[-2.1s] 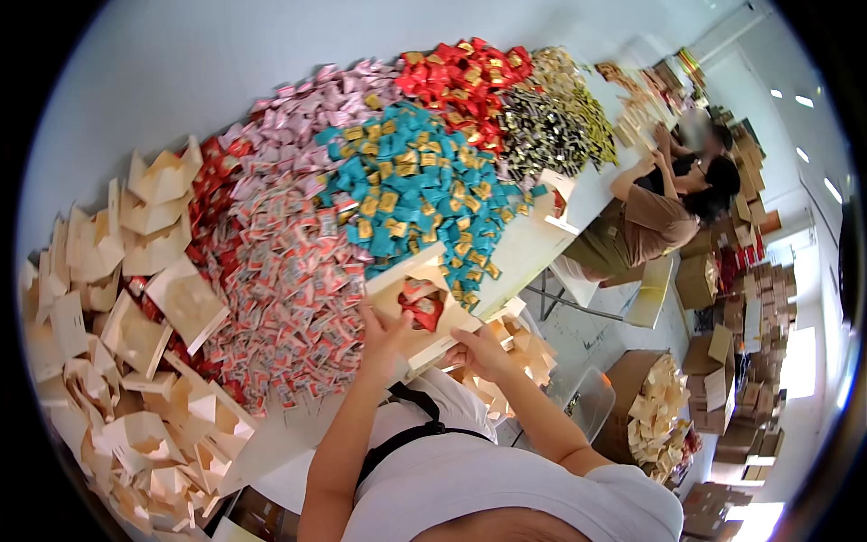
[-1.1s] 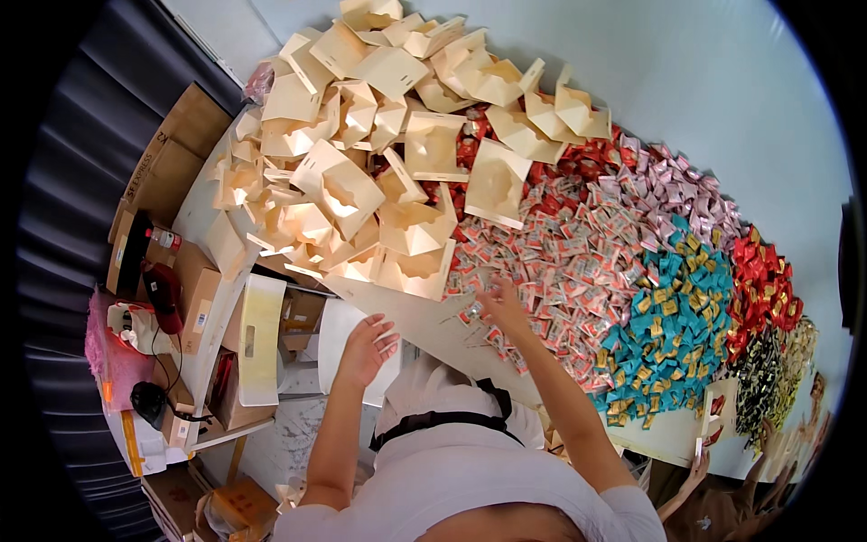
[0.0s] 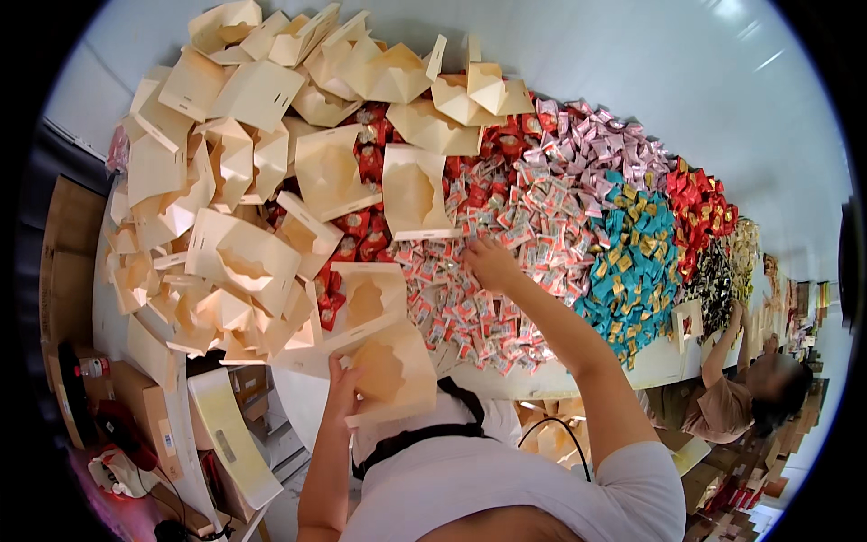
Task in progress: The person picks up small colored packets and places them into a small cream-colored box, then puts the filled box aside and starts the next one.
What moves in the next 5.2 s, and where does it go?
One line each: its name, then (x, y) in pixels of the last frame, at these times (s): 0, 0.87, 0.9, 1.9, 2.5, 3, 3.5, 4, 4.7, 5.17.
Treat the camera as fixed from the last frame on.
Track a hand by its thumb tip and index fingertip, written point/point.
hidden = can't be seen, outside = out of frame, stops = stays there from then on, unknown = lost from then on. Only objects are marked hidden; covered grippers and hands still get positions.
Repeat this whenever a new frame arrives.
cream paper box: (389, 373) (377, 324) (379, 324) (524, 308) (492, 295) (478, 311) (550, 283) (568, 312) (560, 317) (594, 336)
handful of colored candy packets: hidden hidden hidden hidden (583, 197) (628, 217) (628, 226) (579, 299) (564, 315) (596, 332)
left hand: (364, 366)/(350, 349) (350, 338)/(347, 326) (352, 338)/(349, 326) (489, 310)/(478, 293) (447, 312)/(425, 296) (434, 324)/(410, 306) (515, 302)/(485, 274) (546, 314)/(514, 285) (543, 321)/(514, 295) (581, 327)/(560, 305)
right hand: (473, 268)/(466, 257) (459, 198)/(462, 194) (459, 200)/(462, 195) (508, 291)/(492, 269) (575, 205)/(592, 188) (614, 224)/(624, 206) (620, 240)/(618, 220) (576, 317)/(569, 284) (566, 330)/(563, 317) (602, 369)/(603, 352)

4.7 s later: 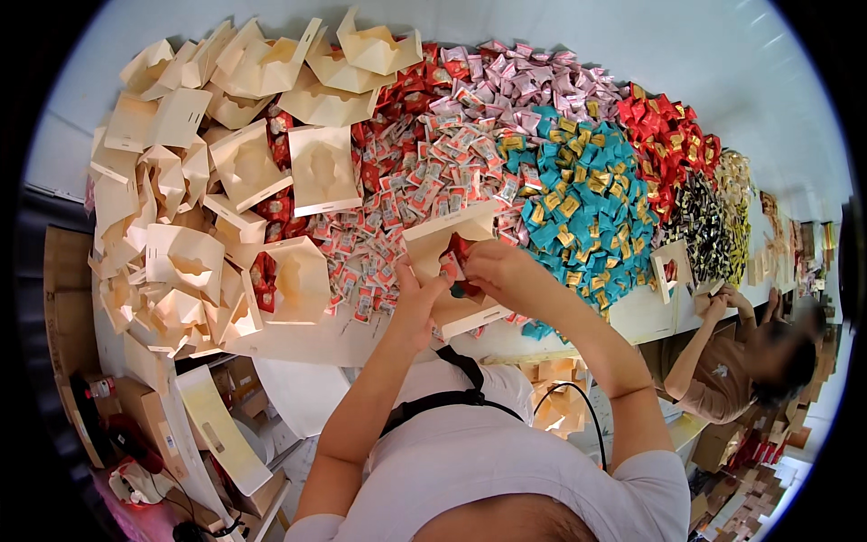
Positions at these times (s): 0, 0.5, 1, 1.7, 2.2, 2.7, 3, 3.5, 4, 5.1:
cream paper box: (458, 271) (516, 292) (648, 306) stops
cream paper box: (290, 280) (290, 280) (290, 280) (290, 280) (297, 286) (310, 384) (313, 399) (315, 391) (328, 375) (341, 343)
handful of colored candy packets: (459, 267) (527, 286) (646, 322) (646, 322) (646, 322) (646, 322) (646, 322) (646, 322) (646, 322) hidden
handful of colored candy packets: hidden hidden hidden hidden hidden hidden hidden hidden (324, 249) (440, 113)
left hand: (451, 278)/(423, 253) (512, 282)/(489, 260) (503, 333)/(498, 296) (319, 371)/(323, 360) (271, 384)/(268, 370) (291, 378)/(273, 358) (296, 410)/(277, 387) (293, 405)/(277, 375) (305, 390)/(292, 362) (317, 346)/(305, 323)
right hand: (479, 286)/(469, 271) (549, 330)/(553, 310) (617, 353)/(615, 352) (456, 274)/(455, 266) (319, 246)/(325, 240) (311, 296)/(312, 291) (321, 242)/(311, 225) (335, 259)/(318, 240) (315, 265)/(315, 236) (433, 121)/(448, 102)

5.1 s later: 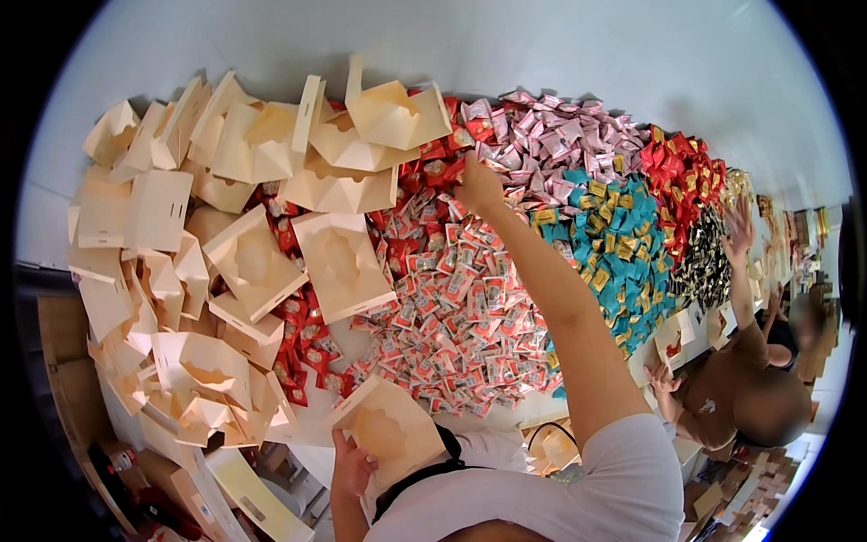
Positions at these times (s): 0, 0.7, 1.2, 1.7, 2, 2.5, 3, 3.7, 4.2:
cream paper box: (383, 431) (400, 400) (450, 379) (511, 388) (529, 385) (535, 385) (530, 387) (557, 394) (665, 347)
handful of colored candy packets: (461, 176) (539, 217) (538, 301) (522, 389) (539, 375) (538, 391) (534, 391) (554, 384) (658, 346)
left hand: (365, 446)/(344, 418) (383, 419)/(364, 396) (432, 394)/(408, 368) (498, 395)/(469, 361) (520, 391)/(493, 355) (522, 386)/(497, 350) (516, 389)/(491, 356) (529, 400)/(516, 361) (522, 415)/(514, 381)
right hand: (454, 186)/(469, 164) (546, 226)/(547, 204) (507, 323)/(525, 277) (528, 411)/(526, 366) (530, 389)/(550, 351) (535, 381)/(548, 367) (543, 399)/(548, 389) (555, 393)/(588, 353) (659, 349)/(650, 356)

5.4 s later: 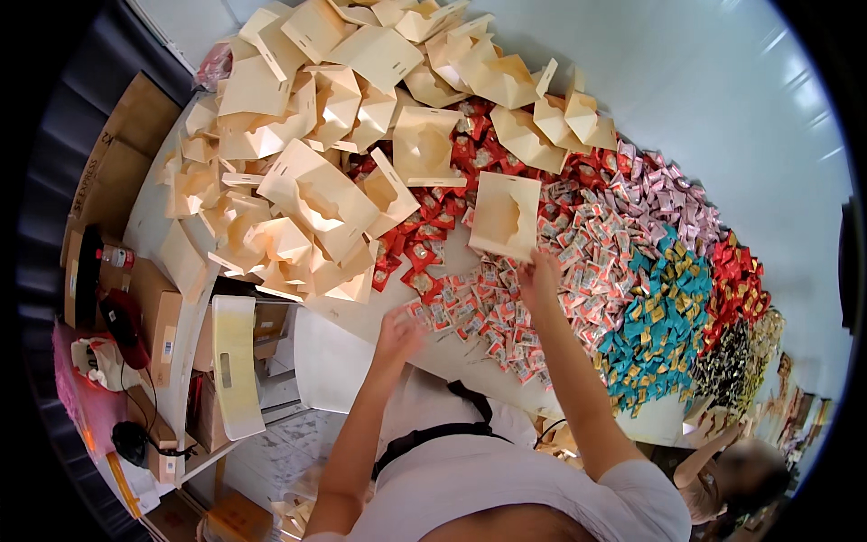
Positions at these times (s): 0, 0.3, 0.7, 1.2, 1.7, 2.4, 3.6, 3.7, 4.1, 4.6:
cream paper box: (505, 215) (447, 310) (379, 345) (386, 346) (430, 351) (487, 336) (564, 337) (566, 337) (589, 339) (588, 339)
handful of colored candy packets: hidden hidden hidden (461, 207) (537, 243) (611, 187) (641, 283) (642, 285) (626, 320) (594, 333)
left hand: (418, 329)/(406, 307) (450, 318)/(412, 282) (363, 356)/(350, 328) (367, 360)/(351, 331) (398, 356)/(393, 330) (446, 344)/(435, 318) (516, 339)/(503, 314) (519, 340)/(506, 317) (561, 329)/(541, 308) (564, 322)/(542, 304)
right hand: (534, 250)/(534, 256) (481, 363)/(489, 366) (478, 234)/(479, 207) (452, 213)/(477, 203) (536, 237)/(532, 233) (602, 199)/(614, 181) (644, 299)/(650, 284) (647, 301)/(651, 283) (616, 335)/(623, 308) (586, 347)/(600, 310)

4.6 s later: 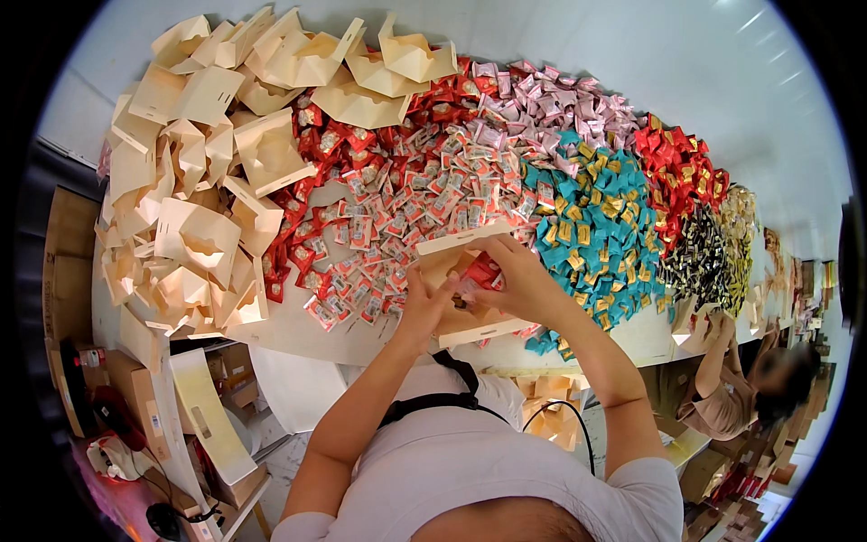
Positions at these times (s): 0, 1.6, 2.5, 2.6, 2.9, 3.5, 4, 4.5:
cream paper box: (470, 285) (546, 325) (661, 348) (661, 348) (661, 348) hidden hidden hidden
cream paper box: (253, 214) (253, 214) (253, 214) (253, 214) (253, 214) (334, 226) (309, 358) (294, 362)
handful of colored candy packets: (480, 275) (535, 320) (662, 349) (662, 349) hidden hidden hidden hidden
left hand: (451, 274)/(430, 262) (512, 330)/(502, 299) (309, 364)/(312, 351) (307, 369)/(309, 356) (288, 384)/(292, 371) (294, 330)/(303, 316) (301, 366)/(287, 335) (281, 367)/(269, 346)
right hand: (472, 295)/(474, 247) (533, 360)/(542, 344) (626, 276)/(622, 265) (597, 262)/(592, 251) (291, 236)/(294, 209) (405, 252)/(399, 233) (352, 279)/(337, 263) (349, 208)/(349, 176)

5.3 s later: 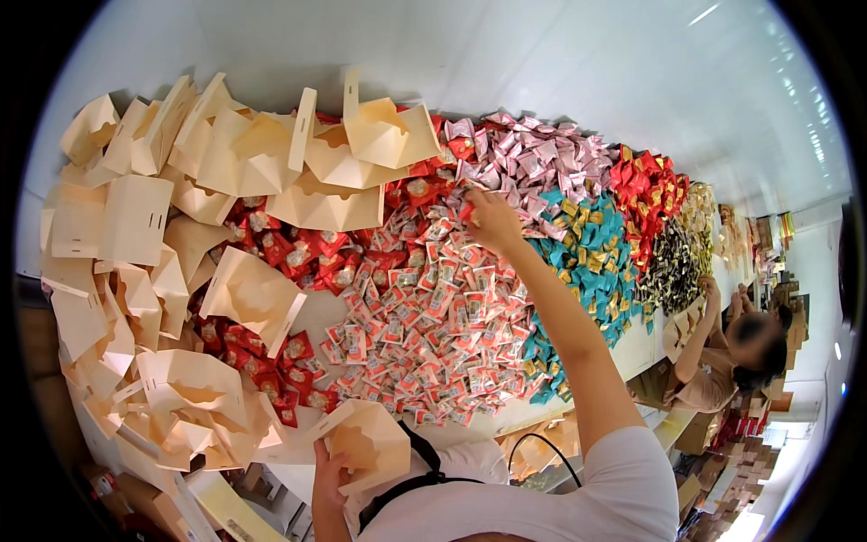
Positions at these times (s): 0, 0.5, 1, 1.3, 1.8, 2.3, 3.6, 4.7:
cream paper box: (362, 443) (382, 437) (415, 414) (451, 376) (462, 376) (466, 376) (652, 349) hidden
handful of colored candy packets: (467, 211) (555, 224) (540, 227) (516, 304) (462, 360) (462, 366) (654, 347) hidden
left hand: (346, 455)/(324, 428) (363, 450)/(341, 424) (397, 436)/(373, 413) (442, 399)/(415, 377) (462, 404)/(433, 380) (461, 412)/(433, 384) (398, 445)/(390, 427) (340, 458)/(337, 440)
right hand: (474, 224)/(467, 194) (556, 235)/(560, 213) (547, 250)/(550, 233) (529, 357)/(526, 335) (491, 415)/(484, 380) (512, 406)/(510, 395) (610, 294)/(609, 289) (429, 139)/(434, 147)

